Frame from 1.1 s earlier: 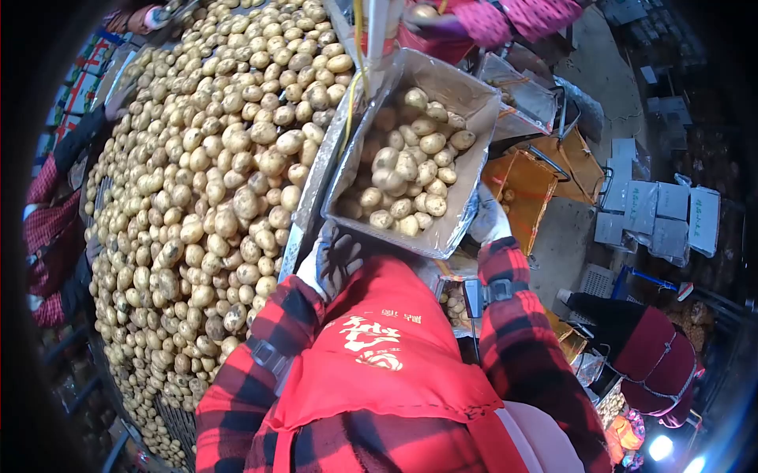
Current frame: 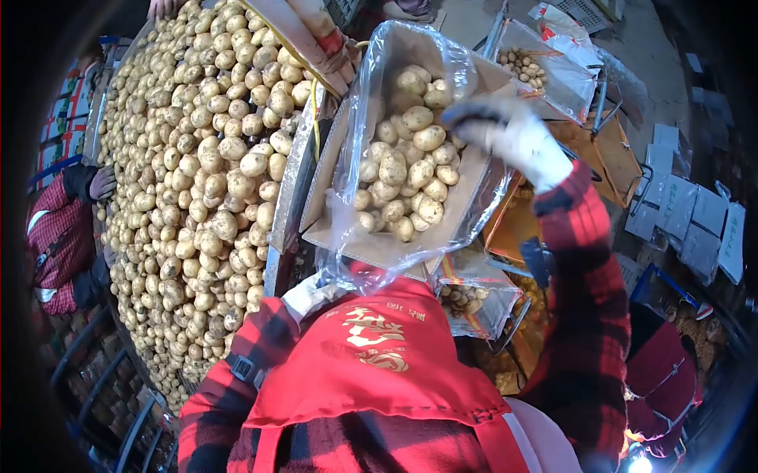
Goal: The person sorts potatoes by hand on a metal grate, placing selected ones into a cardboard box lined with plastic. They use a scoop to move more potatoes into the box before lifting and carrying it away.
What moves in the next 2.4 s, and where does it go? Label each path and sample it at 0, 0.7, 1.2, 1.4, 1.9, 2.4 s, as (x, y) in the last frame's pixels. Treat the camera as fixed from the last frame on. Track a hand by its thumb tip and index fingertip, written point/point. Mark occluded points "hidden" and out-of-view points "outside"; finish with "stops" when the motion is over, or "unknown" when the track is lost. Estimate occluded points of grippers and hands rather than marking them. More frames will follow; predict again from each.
plastic-lined cardboard box of potatoes: (405, 160) (407, 151) (410, 147) (401, 156) (411, 209) (443, 375)
left hand: (336, 290)/(344, 278) (337, 236)/(356, 250) (362, 248)/(370, 246) (351, 246)/(361, 244) (334, 280)/(341, 268) (317, 344)/(329, 326)
right hand: (465, 134)/(453, 114) (430, 62)/(426, 40) (470, 62)/(476, 56) (468, 77)/(468, 73) (533, 162)/(546, 151) (582, 418)/(599, 405)

